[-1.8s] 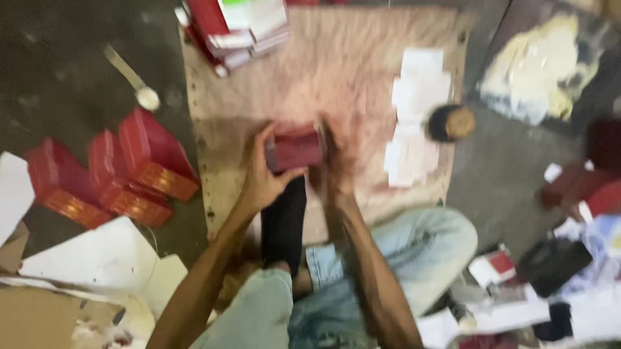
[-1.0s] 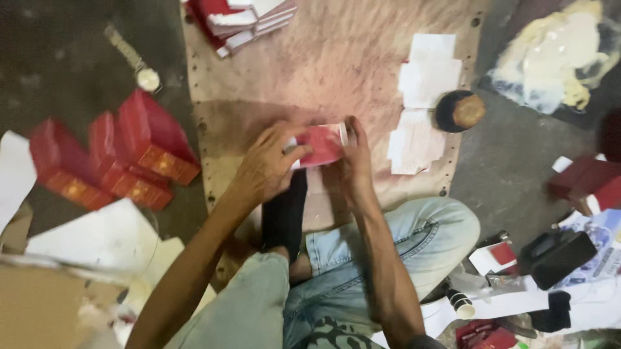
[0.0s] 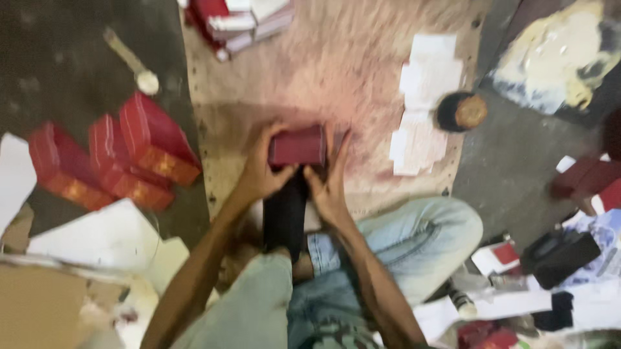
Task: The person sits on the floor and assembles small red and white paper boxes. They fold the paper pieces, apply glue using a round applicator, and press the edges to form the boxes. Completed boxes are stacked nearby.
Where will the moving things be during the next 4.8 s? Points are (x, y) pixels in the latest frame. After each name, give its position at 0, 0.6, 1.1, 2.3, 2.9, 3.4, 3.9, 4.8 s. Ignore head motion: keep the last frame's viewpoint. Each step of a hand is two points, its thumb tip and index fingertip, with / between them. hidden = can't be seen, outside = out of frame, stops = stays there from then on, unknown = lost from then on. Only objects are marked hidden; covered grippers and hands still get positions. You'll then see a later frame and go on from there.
bundle of red and white paper strips: (298, 147) (301, 147) (300, 150) (303, 147) (306, 150) (309, 157) (312, 156) (325, 105)
left hand: (300, 163)/(289, 121) (293, 142)/(289, 123) (293, 135)/(288, 122) (295, 133)/(292, 116) (300, 143)/(294, 125) (307, 146)/(315, 129) (314, 149)/(320, 136) (287, 129)/(303, 99)
right hand: (301, 163)/(351, 122) (303, 158)/(332, 116) (304, 173)/(311, 138) (298, 157)/(324, 111) (308, 154)/(342, 106) (310, 147)/(317, 125) (312, 139)/(320, 115) (346, 89)/(370, 48)

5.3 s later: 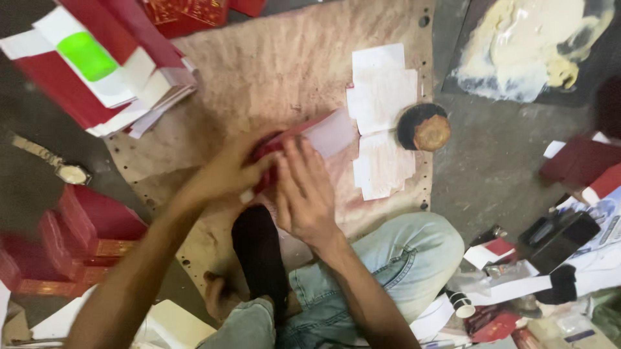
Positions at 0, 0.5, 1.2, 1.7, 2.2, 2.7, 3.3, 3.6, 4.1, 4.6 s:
bundle of red and white paper strips: (309, 141) (306, 132) (318, 113) (313, 113) (313, 114) (311, 114) (308, 115) (313, 117) (316, 117) (303, 116)
round black glue applicator with wooden handle: (424, 127) (424, 127) (424, 127) (424, 127) (540, 86) (487, 106) (322, 130) (360, 111) (539, 84) (326, 115)
left hand: (272, 153)/(281, 126) (292, 143)/(295, 120) (297, 149)/(307, 125) (301, 146)/(306, 123) (295, 141)/(302, 121) (305, 140)/(282, 85) (301, 143)/(280, 88) stops
right hand: (293, 166)/(300, 135) (285, 157)/(330, 107) (322, 125)/(378, 89) (379, 139)/(425, 106) (539, 88)/(571, 69) (466, 110)/(502, 83) (313, 133)/(335, 100) (345, 111)/(366, 81) (547, 73)/(596, 60) (350, 134)/(364, 97)

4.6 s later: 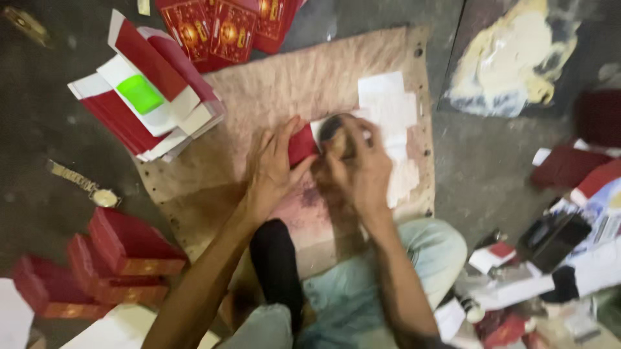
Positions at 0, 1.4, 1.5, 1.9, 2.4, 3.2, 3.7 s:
round black glue applicator with wooden handle: (338, 136) (335, 144) (342, 151) (362, 137) (352, 107) (506, 114) (512, 101)
left hand: (315, 160)/(296, 117) (314, 160)/(301, 117) (312, 160)/(312, 125) (305, 158)/(330, 138) (308, 158)/(326, 134) (314, 156)/(304, 138) (306, 149)/(301, 116)
right hand: (359, 152)/(371, 119) (339, 162)/(353, 135) (340, 157)/(353, 133) (374, 130)/(406, 106) (346, 103)/(370, 77) (479, 105)/(503, 103) (354, 156)/(345, 121)

